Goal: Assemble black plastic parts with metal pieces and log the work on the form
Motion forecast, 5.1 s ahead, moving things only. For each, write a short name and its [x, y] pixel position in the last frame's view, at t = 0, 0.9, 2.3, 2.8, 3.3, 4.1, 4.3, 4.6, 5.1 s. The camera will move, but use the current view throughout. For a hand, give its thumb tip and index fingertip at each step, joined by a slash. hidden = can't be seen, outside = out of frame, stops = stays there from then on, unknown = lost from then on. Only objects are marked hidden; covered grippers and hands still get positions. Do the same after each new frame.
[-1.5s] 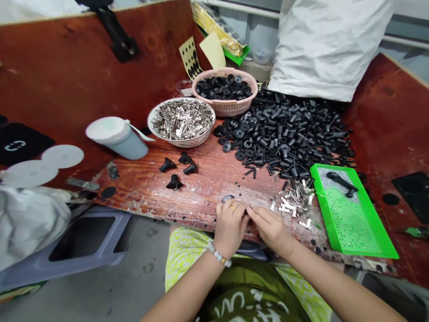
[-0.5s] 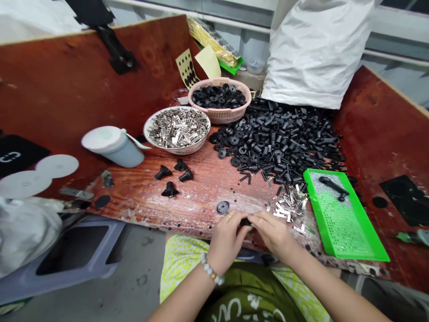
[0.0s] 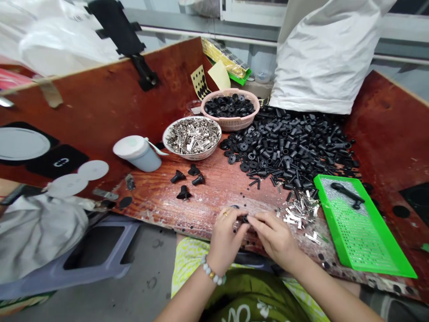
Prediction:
black plastic sleeve: [243, 219] [213, 198] stops
black plastic disc: [234, 208] [234, 208] [243, 217] [243, 217] [246, 219] stops
flat metal piece: hidden hidden [262, 217] [264, 210] [256, 217] [253, 218] hidden hidden hidden
left hand: [245, 222]/[247, 214] [211, 220]/[208, 210] [246, 223]/[246, 210] [243, 224]/[241, 204] [246, 225]/[245, 203] [245, 229]/[248, 205] [245, 229]/[249, 205] [248, 229]/[251, 205] [249, 227]/[252, 204]
right hand: [260, 229]/[248, 218] [282, 186]/[285, 187] [269, 219]/[267, 222] [266, 214]/[260, 209] [261, 218]/[256, 215] [261, 219]/[253, 215] [260, 223]/[251, 218] stops

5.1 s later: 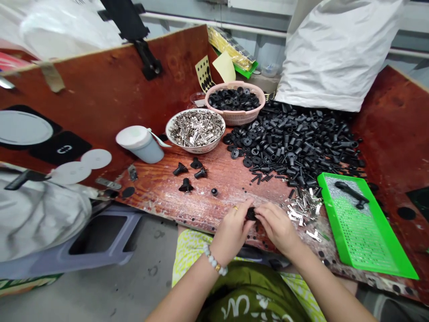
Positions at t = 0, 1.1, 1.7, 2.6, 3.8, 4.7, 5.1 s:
black plastic sleeve: [214, 191] [214, 191] [245, 205] [248, 208] [248, 211] [249, 213] [248, 215]
black plastic disc: [251, 214] [263, 210] [265, 198] [264, 202] [257, 209] [257, 210] [256, 215]
flat metal piece: hidden [273, 212] [258, 198] [258, 203] hidden [261, 210] hidden
left hand: [249, 222]/[254, 200] [226, 211]/[221, 196] [245, 209]/[248, 198] [249, 213]/[248, 197] [250, 215]/[253, 208] [249, 217]/[254, 211] [250, 219]/[254, 213]
right hand: [259, 218]/[252, 214] [268, 211]/[267, 212] [266, 195]/[265, 199] [266, 201]/[266, 203] [261, 208]/[260, 209] [258, 217]/[253, 203] [259, 220]/[252, 209]

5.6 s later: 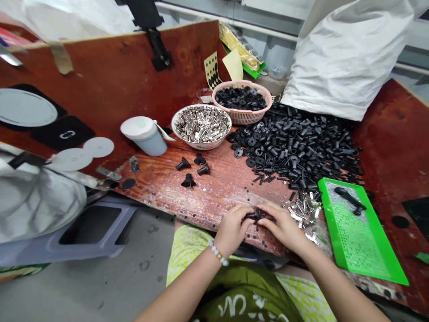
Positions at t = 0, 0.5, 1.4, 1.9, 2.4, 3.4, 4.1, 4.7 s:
right hand: [259, 220]/[253, 210] [257, 220]/[254, 210] [263, 212]/[261, 214] [263, 216]/[260, 219] [260, 218]/[253, 207] [257, 214]/[251, 205] [259, 211]/[254, 206] [258, 215]/[253, 202]

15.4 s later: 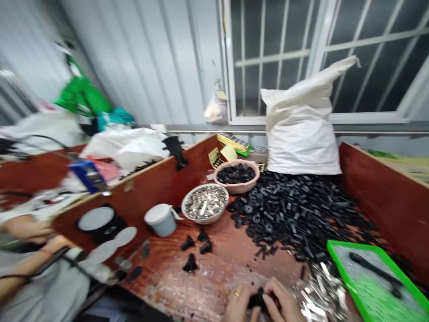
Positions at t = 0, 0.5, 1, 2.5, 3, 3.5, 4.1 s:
left hand: [257, 306]/[258, 295] [219, 284]/[223, 266] [245, 293]/[247, 274] [253, 304]/[258, 294] [253, 307]/[258, 294] stops

